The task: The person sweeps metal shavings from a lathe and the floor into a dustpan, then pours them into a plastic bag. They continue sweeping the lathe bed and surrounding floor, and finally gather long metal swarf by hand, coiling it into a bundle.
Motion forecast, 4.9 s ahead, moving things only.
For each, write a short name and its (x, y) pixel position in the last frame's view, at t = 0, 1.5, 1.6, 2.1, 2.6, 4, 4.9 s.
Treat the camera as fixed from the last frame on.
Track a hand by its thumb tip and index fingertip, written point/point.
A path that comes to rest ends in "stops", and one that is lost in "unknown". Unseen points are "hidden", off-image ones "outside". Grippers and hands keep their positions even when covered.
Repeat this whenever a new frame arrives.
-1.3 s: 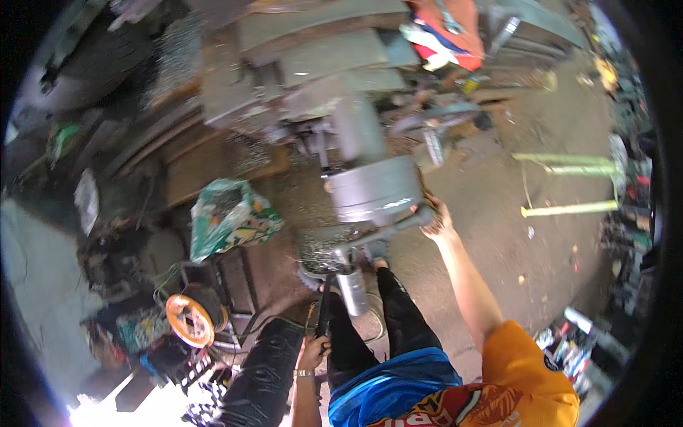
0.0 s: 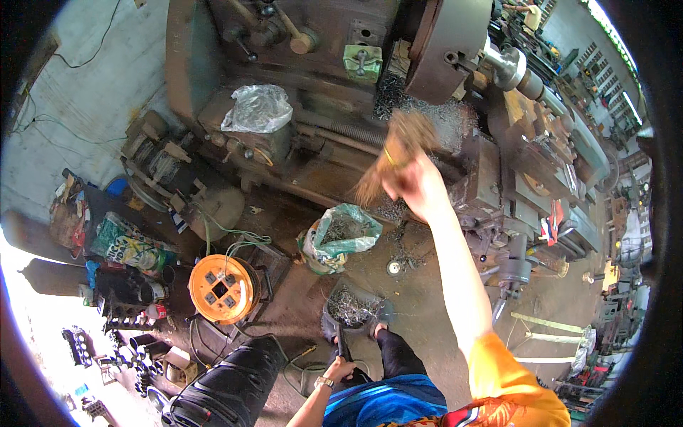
straw stick broom: (397, 155) (314, 139) stops
gray dustpan with long black handle: (351, 305) (373, 290) (377, 294) (408, 299) (394, 282) (371, 247) (369, 245)
green and white plastic sack: (339, 236) (339, 236) (339, 236) (339, 236) (344, 234) (328, 246) (330, 249)
left hand: (356, 364)/(350, 363) (387, 359)/(376, 352) (385, 364)/(378, 359) (383, 384)/(366, 360) (341, 247)/(334, 239) (330, 305)/(336, 288) (334, 305)/(344, 290)
right hand: (416, 145)/(386, 151) (389, 331)/(387, 337) (384, 334)/(382, 342) (379, 334)/(374, 338) (386, 338)/(385, 340) (362, 301)/(365, 294) (358, 306)/(361, 298)

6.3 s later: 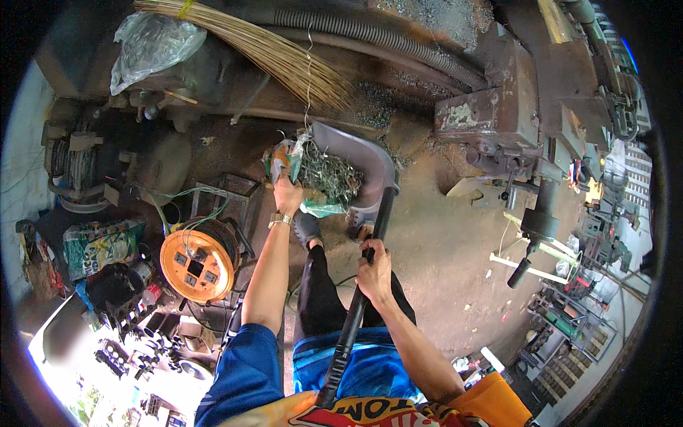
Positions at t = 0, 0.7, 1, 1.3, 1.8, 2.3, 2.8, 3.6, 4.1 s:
gray dustpan with long black handle: (357, 168) (355, 165) (364, 157) (398, 154) (392, 223) (431, 229) (427, 219) (418, 211) (418, 211)
green and white plastic sack: (307, 174) (307, 174) (309, 172) (315, 169) (319, 178) (309, 180) (299, 188) (297, 191) (300, 200)
long curly metal swarf strand: (309, 77) (309, 77) (309, 77) (309, 77) (309, 77) (309, 77) (309, 77) (309, 77) (362, 140)
left hand: (296, 182)/(288, 170) (300, 189)/(290, 174) (296, 192)/(288, 175) (292, 192)/(284, 178) (289, 211)/(286, 200) (277, 216)/(273, 207) (279, 230)/(266, 215) (260, 234)/(257, 225) (256, 248)/(254, 237)
right hand: (362, 263)/(366, 248) (369, 247)/(370, 234) (381, 254)/(383, 238) (407, 270)/(411, 254) (430, 279)/(422, 273) (464, 300)/(460, 293) (452, 254)/(445, 249) (413, 265)/(403, 260) (343, 127)/(342, 125)

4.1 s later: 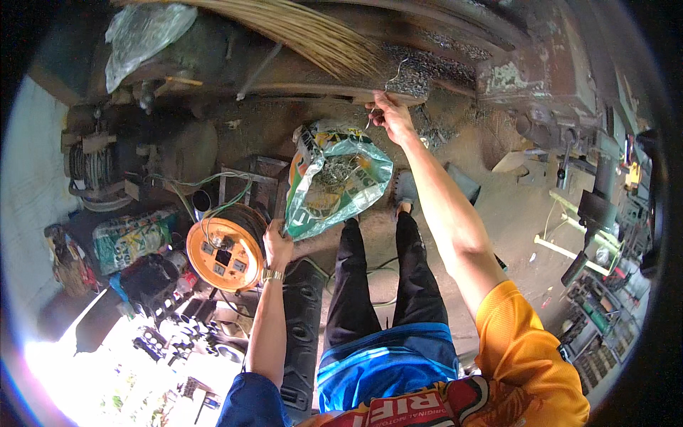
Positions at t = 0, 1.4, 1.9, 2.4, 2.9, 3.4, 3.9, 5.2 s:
straw stick broom: (267, 18) (267, 18) (267, 18) (267, 18) (267, 18) (267, 18) (262, 8) (422, 180)
gray dustpan with long black handle: (459, 186) (459, 186) (459, 186) (459, 181) (443, 116) (441, 123) (407, 172) (441, 121)
green and white plastic sack: (335, 179) (339, 155) (320, 141) (336, 132) stops
left hand: (286, 234)/(283, 222) (283, 194)/(284, 184) (250, 167)/(250, 166) (283, 154)/(277, 145) (422, 194)/(421, 192) (452, 212)/(447, 209) (427, 253)/(422, 248) (449, 205)/(448, 209)
right hand: (374, 95)/(373, 94) (434, 183)/(433, 176) (491, 251)/(492, 258) (472, 243)/(471, 254) (463, 213)/(464, 211) (454, 216)/(464, 202) outside (478, 273)/(488, 219)

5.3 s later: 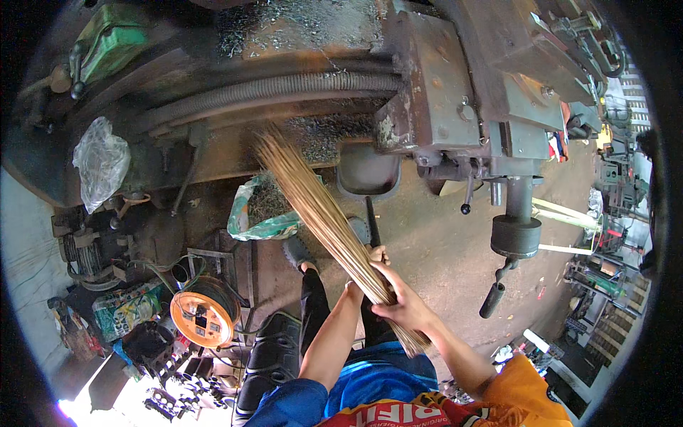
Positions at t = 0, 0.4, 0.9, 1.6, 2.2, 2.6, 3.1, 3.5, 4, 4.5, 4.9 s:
straw stick broom: (333, 233) (360, 212) (387, 224) (385, 219) (380, 221) (360, 234) (387, 241) (368, 226) (373, 248) (384, 242) (353, 223)
left hand: (381, 247)/(379, 246) (387, 242)/(386, 235) (369, 236)/(377, 238) (368, 234)/(368, 236) (370, 233)/(370, 234) (367, 236)/(367, 229) (367, 235)/(371, 238) (368, 237)/(371, 239) (381, 238)/(387, 239) (389, 241)/(394, 238) (395, 240)/(396, 240)
right hand: (373, 308)/(376, 260) (388, 261)/(390, 228) (414, 278)/(417, 243) (412, 278)/(418, 241) (409, 272)/(416, 240) (395, 295)/(398, 253) (418, 304)/(423, 266) (397, 268)/(401, 238) (411, 308)/(416, 264) (409, 289)/(419, 259) (373, 253)/(383, 230)

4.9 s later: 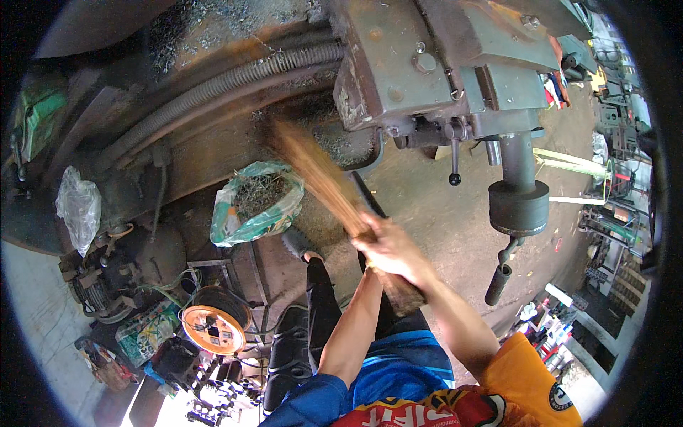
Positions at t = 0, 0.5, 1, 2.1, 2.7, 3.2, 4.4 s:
straw stick broom: (339, 208) (354, 231) (375, 213) (378, 231) (382, 215) (419, 230) (397, 206)
gray dustpan with long black handle: (349, 146) (352, 144) (362, 146) (333, 158) (339, 154) (340, 149) (341, 148)
left hand: (389, 219)/(390, 218) (381, 224)/(390, 223) (392, 223)/(395, 216) (398, 222)/(401, 216) (405, 214)/(405, 208) (399, 216)/(394, 216) (388, 210)/(401, 213)
right hand: (357, 244)/(366, 215) (385, 300)/(391, 256) (402, 266)/(409, 234) (395, 280)/(403, 246) (399, 250)/(402, 225) (463, 287)/(451, 274) (412, 256)/(422, 223)

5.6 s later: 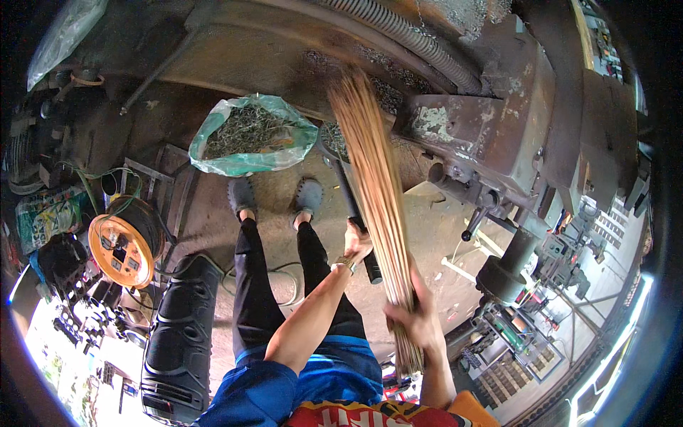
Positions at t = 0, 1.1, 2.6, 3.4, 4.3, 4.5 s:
straw stick broom: (384, 219) (383, 211) (382, 343) (469, 388) (430, 375) (430, 371)
gray dustpan with long black handle: (338, 141) (340, 140) (338, 187) (389, 357) (343, 257) (307, 227)
left hand: (356, 215)/(370, 215) (365, 219)/(373, 218) (294, 275)/(292, 283) (312, 401)/(309, 399) (328, 329)/(329, 331) (309, 322)/(306, 320)
right hand: (387, 310)/(406, 260) (378, 279)/(391, 245) (352, 423)/(365, 389) outside/(448, 391) (396, 423)/(429, 392) (399, 425)/(431, 392)

